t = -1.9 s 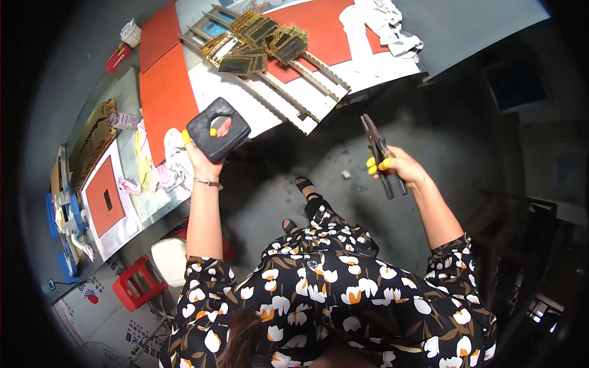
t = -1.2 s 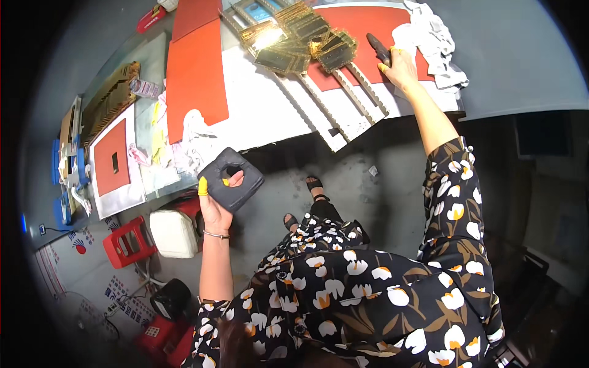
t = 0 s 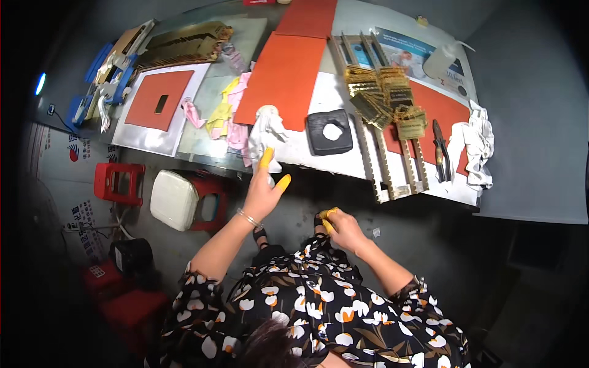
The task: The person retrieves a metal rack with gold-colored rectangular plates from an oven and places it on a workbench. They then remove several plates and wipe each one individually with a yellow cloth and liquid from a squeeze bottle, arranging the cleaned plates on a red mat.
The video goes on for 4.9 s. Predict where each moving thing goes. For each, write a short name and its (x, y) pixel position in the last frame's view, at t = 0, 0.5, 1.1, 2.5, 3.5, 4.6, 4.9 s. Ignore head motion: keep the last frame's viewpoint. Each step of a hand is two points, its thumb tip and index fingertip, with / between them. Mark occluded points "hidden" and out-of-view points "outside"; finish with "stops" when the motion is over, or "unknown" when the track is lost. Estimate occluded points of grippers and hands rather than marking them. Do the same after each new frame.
round polishing pad with pink cloth: (190, 110) (190, 110) (190, 110) (150, 130) (191, 125) (212, 126) (217, 127)
gold rectangular plate: (161, 104) (161, 104) (161, 104) (161, 104) (161, 104) (127, 71) hidden
left hand: (286, 178)/(269, 149) (172, 202)/(168, 187) (169, 187)/(170, 176) (146, 137)/(150, 114) (146, 83)/(146, 61) (129, 76)/(125, 59) (138, 64)/(139, 49)
right hand: (327, 224)/(324, 217) (217, 224)/(217, 218) (213, 155)/(214, 151) (151, 125)/(151, 126) (193, 114)/(193, 116) (213, 112)/(215, 112) (217, 114)/(219, 114)

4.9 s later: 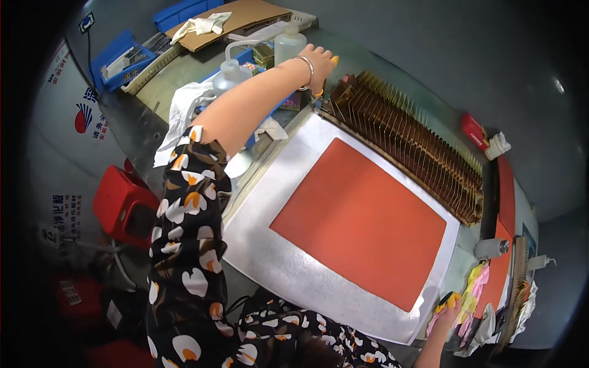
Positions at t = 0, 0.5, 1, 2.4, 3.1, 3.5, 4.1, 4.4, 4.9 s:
gold rectangular plate: hidden hidden hidden hidden hidden hidden hidden (397, 128) (411, 263)
left hand: (312, 91)/(326, 64) (344, 80)/(350, 61) (346, 84)/(365, 68) (379, 151)/(403, 121) (378, 144)/(405, 115) (378, 141)/(399, 117) (380, 140)/(402, 119) (378, 130)/(403, 107) (396, 281)/(425, 239)
right hand: (452, 296)/(452, 296) (452, 297)/(452, 298) (451, 303)/(452, 301) (429, 303)/(430, 302) (434, 293)/(433, 294) (434, 293)/(431, 295) (434, 297)/(433, 298) (439, 296)/(438, 296) (438, 293)/(437, 292)

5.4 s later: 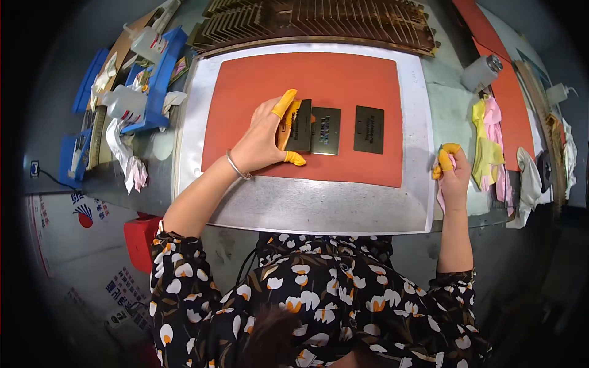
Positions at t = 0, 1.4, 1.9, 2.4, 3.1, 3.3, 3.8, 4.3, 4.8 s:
round polishing pad with pink cloth: (439, 170) (447, 163) (381, 175) (301, 159) (201, 144) (152, 71) (130, 67) stops
gold rectangular plate: (298, 126) (232, 76) (216, 139) stops
left hand: (303, 163)/(294, 93) (231, 100)/(230, 45) (237, 138)/(228, 113) (239, 179)/(231, 156) (158, 148)/(152, 140) (134, 132)/(112, 132) (147, 98)/(130, 99) stops
right hand: (441, 152)/(440, 152) (454, 148)/(449, 145) (384, 157)/(372, 163) (229, 164)/(234, 159) (157, 121)/(160, 119) (140, 58)/(140, 64) (123, 57)/(119, 59) (122, 59)/(113, 60) (122, 60)/(115, 63)

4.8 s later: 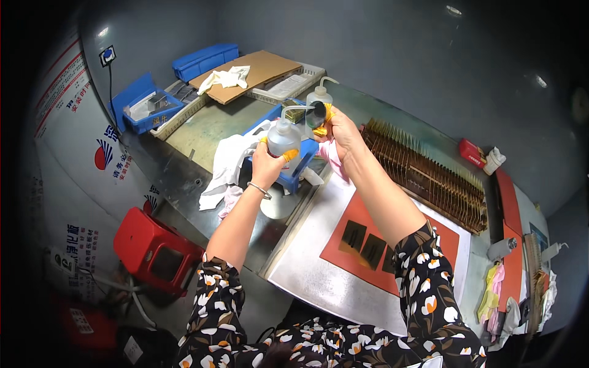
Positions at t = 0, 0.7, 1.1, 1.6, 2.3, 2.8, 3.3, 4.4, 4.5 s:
round polishing pad with pink cloth: (319, 123) (438, 254) (392, 251) (348, 227) (346, 232) (357, 230) (358, 233) (372, 233) (368, 243)
squeeze bottle with red label: (283, 140) (288, 156) stops
left hand: (293, 152)/(275, 139) (342, 253)/(354, 219) (336, 259)/(343, 221) (329, 284)/(331, 254) stops
right hand: (320, 111)/(316, 106) (441, 236)/(435, 239) (390, 247)/(390, 249) (352, 227)/(350, 225) (349, 236)/(348, 230) (358, 235)/(358, 233) (362, 241)/(361, 235) (373, 248)/(370, 244) (373, 246)/(371, 242)

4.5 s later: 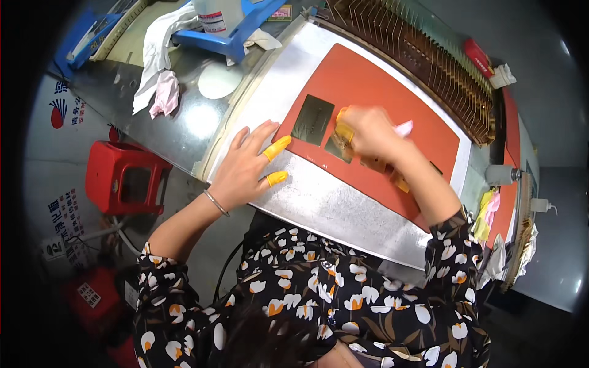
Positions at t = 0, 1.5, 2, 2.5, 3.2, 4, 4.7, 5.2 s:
round polishing pad with pink cloth: (344, 127) (366, 132) (378, 130) (386, 137) (376, 126) (374, 146) (336, 145) (301, 25)
right hand: (350, 132)/(347, 126) (370, 139)/(370, 135) (379, 137)/(379, 133) (392, 141)/(390, 138) (380, 133)/(375, 129) (377, 153)/(378, 149) (329, 138)/(337, 132) (303, 0)/(291, 3)

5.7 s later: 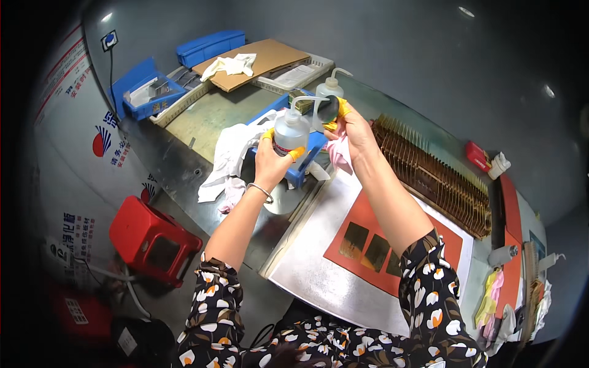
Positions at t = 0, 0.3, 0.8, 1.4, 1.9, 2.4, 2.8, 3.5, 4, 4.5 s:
round polishing pad with pink cloth: (330, 120) (326, 117) (327, 115) (409, 184) (393, 248) (396, 258) (419, 261) (417, 254) (420, 261) (421, 262)
left hand: (298, 150)/(278, 132) (296, 151)/(277, 134) (296, 149)/(279, 136) (284, 166)/(262, 142) (374, 307)/(380, 283) (373, 305)/(382, 283) (398, 311)/(404, 289) stops
right hand: (335, 105)/(328, 99) (331, 105)/(325, 96) (333, 100)/(327, 99) (408, 141)/(396, 140) (390, 252)/(394, 248) (398, 261)/(399, 258) (425, 261)/(422, 257) (418, 257)/(416, 255) (423, 262)/(423, 261) (424, 265)/(425, 262)

